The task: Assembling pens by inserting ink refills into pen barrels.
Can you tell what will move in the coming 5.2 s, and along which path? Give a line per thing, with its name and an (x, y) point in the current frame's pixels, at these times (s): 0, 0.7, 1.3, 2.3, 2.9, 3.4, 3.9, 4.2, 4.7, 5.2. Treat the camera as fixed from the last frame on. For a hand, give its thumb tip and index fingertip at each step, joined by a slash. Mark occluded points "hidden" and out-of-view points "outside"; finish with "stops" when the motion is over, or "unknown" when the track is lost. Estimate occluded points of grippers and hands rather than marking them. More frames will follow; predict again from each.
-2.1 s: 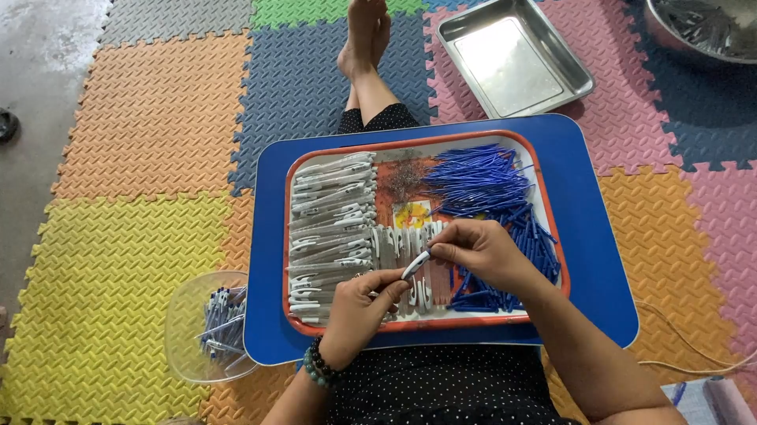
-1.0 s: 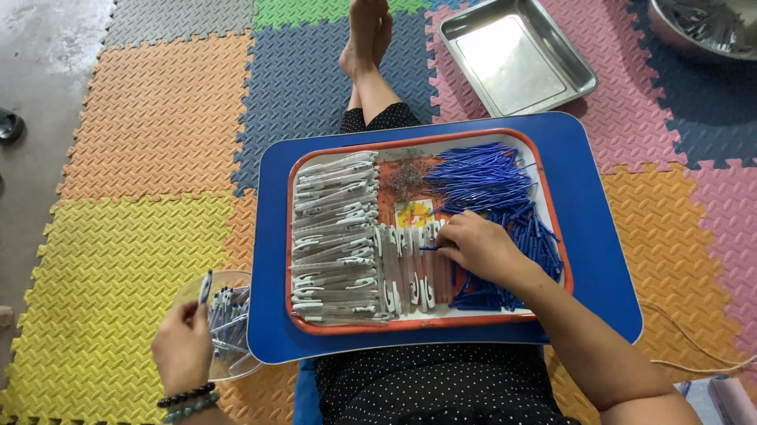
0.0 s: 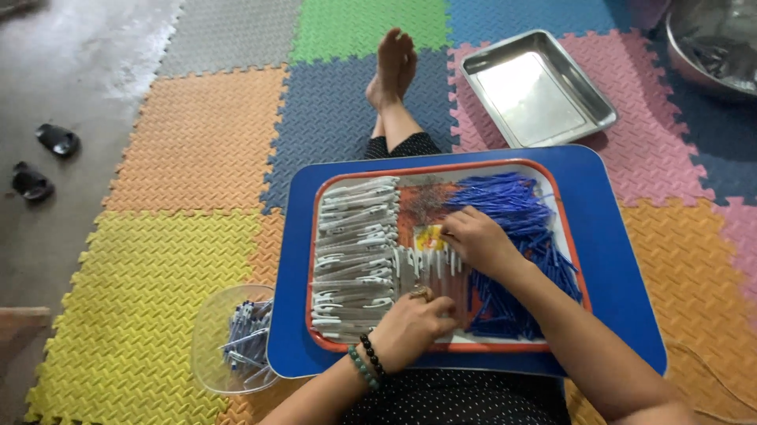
gray pen barrel with white clip: hidden hidden (445, 293) (431, 277) (435, 281) (437, 284) (441, 286) (439, 291) (438, 284) (447, 282)
left hand: (444, 326)/(457, 325) (448, 291)/(450, 274) (446, 302)/(446, 287) (436, 291)/(432, 265) (437, 296)/(433, 270) (439, 299)/(436, 274) (440, 303)/(440, 279) (440, 305)/(440, 284) (438, 301)/(436, 276) (442, 300)/(446, 277)
right hand: (446, 238)/(445, 231) (455, 288)/(454, 273) (458, 299)/(450, 284) (517, 225)/(514, 217) (527, 220)/(526, 215) (508, 250)/(502, 243) (496, 252)/(492, 245) (468, 266)/(451, 243) (512, 267)/(503, 244) (474, 254)/(470, 221)

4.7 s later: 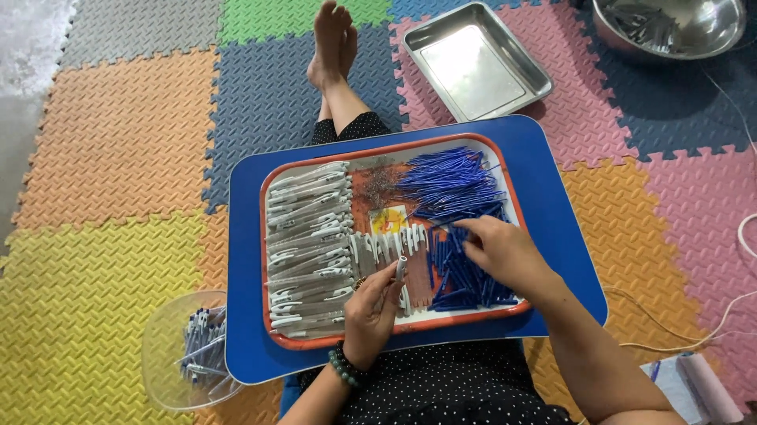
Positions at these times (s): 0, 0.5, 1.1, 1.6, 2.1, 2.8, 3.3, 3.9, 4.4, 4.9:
gray pen barrel with white clip: (400, 272) (408, 268) (411, 272) (410, 273) (408, 274) (174, 294) hidden hidden hidden hidden
gray pen barrel with white clip: hidden hidden hidden hidden hidden hidden hidden (425, 283) (404, 282) (405, 280)
blue plastic pen plunger: hidden (424, 225) (421, 252) hidden hidden hidden hidden hidden hidden hidden
left hand: (401, 288)/(397, 264) (405, 287)/(406, 264) (407, 294)/(411, 271) (403, 297)/(410, 277) (404, 297)/(409, 279) (176, 316)/(166, 310) (380, 286)/(398, 288) (413, 282)/(419, 277) (398, 292)/(403, 270) (402, 290)/(407, 275)
right hand: (470, 246)/(459, 224) (431, 237)/(424, 205) (429, 243)/(434, 234) (423, 252)/(424, 249) (419, 254)/(420, 255) (414, 210)/(412, 205) (400, 213)/(400, 207) (427, 222)/(422, 209) (408, 278)/(405, 268) (413, 286)/(408, 275)

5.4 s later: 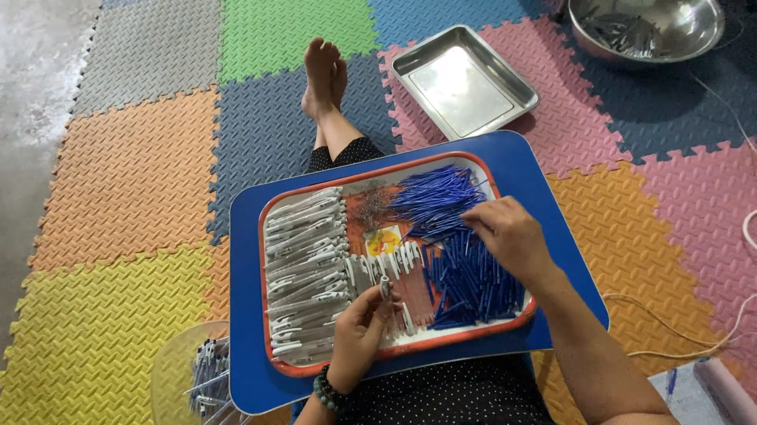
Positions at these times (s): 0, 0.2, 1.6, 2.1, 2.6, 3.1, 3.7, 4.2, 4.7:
gray pen barrel with white clip: (386, 290) (378, 286) (384, 291) (385, 289) (394, 293) (394, 293) (397, 292) (398, 294) (400, 300)
left hand: (391, 308)/(392, 286) (387, 307)/(385, 285) (383, 314)/(385, 286) (385, 314)/(384, 285) (388, 318)/(396, 291) (389, 317)/(395, 291) (392, 317)/(396, 296) (389, 317)/(397, 302) (390, 322)/(401, 312)
right hand: (471, 223)/(467, 216) (482, 220)/(475, 213) (435, 240)/(428, 233) (417, 260)/(407, 252) (411, 272)/(403, 271) (410, 277)/(401, 255) (413, 263)/(410, 263) (410, 276)/(401, 273) (413, 281)/(405, 279)

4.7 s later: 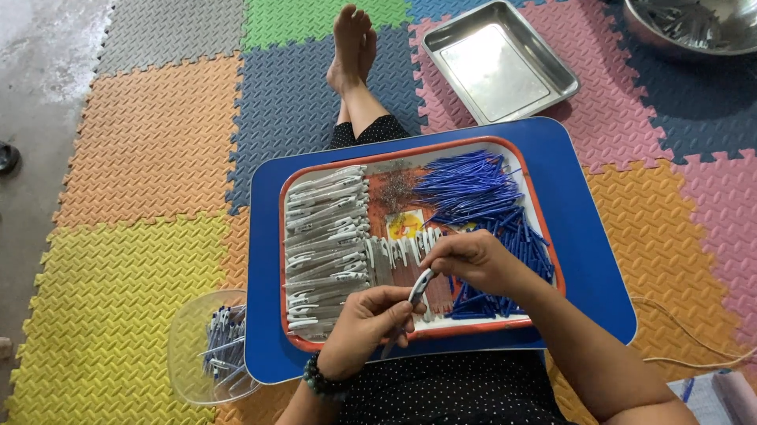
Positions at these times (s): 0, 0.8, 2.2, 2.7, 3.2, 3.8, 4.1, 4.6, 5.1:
gray pen barrel with white clip: (419, 288) (419, 280) (368, 280) (331, 278) (319, 285) (338, 272) (332, 274) (384, 268) (393, 264)
left hand: (408, 309)/(419, 300) (413, 303)/(416, 285) (370, 289)/(345, 240) (334, 282)/(306, 236) (316, 282)/(289, 243) (331, 275)/(333, 251) (331, 277)/(338, 257) (379, 286)/(391, 263) (384, 282)/(400, 262)
right hand: (435, 269)/(426, 267) (427, 252)/(444, 276) (420, 230)/(425, 223) (456, 227)/(451, 217) (454, 233)/(452, 222) (457, 233)/(453, 224) (460, 234)/(453, 221) (410, 266)/(391, 248) (419, 254)/(397, 232)

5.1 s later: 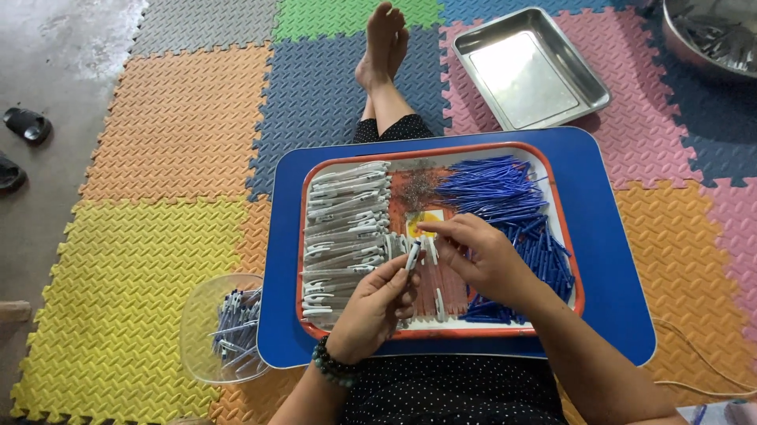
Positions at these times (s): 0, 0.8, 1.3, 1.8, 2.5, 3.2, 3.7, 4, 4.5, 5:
gray pen barrel with white clip: hidden hidden (461, 276) (460, 282) (445, 267) (439, 274) (431, 273) (433, 272) (425, 268) (421, 266)
left hand: (402, 275)/(418, 256) (218, 307)/(195, 292) (443, 292)/(444, 274) (461, 306)/(452, 285) (439, 298)/(443, 270) (434, 297)/(441, 274) (431, 298)/(430, 271) (429, 294)/(430, 265) (436, 298)/(439, 276) (432, 298)/(412, 259)
right hand: (440, 249)/(420, 226) (462, 244)/(453, 225) (469, 250)/(464, 238) (465, 263)/(465, 255) (453, 254)/(453, 240) (469, 257)/(461, 241) (510, 211)/(508, 207) (511, 208)/(511, 205) (519, 206)/(517, 193) (588, 175)/(595, 163)

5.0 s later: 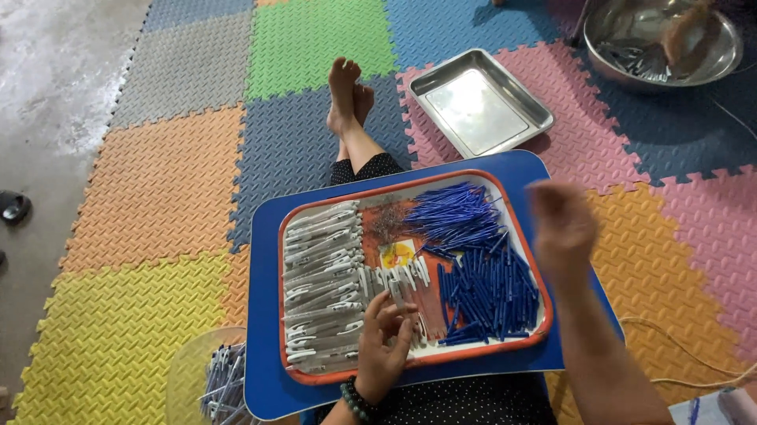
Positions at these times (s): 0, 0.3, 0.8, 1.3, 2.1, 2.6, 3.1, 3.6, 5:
gray pen barrel with white clip: (397, 296) (398, 296) (409, 296) (412, 302) (408, 309) (370, 298) (413, 306) (419, 298) (421, 297)
thin blue ink refill: hidden (439, 249) (426, 269) (420, 273) hidden hidden hidden hidden hidden
blue plastic pen plunger: hidden hidden hidden hidden hidden (434, 254) (425, 281) (430, 272) hidden
left hand: (412, 327)/(389, 290) (409, 325)/(391, 290) (417, 327)/(406, 292) (417, 332)/(407, 298) (416, 336)/(406, 298) (385, 315)/(345, 285) (416, 331)/(409, 301) (414, 323)/(415, 296) (408, 332)/(417, 311)
right hand: (532, 199)/(535, 188) (458, 241)/(453, 237) (442, 258)/(438, 255) (438, 255)/(429, 259) (424, 280)/(413, 272) (447, 272)/(444, 254) (437, 275)/(434, 258) (442, 269)/(437, 252) (435, 276)/(430, 276)

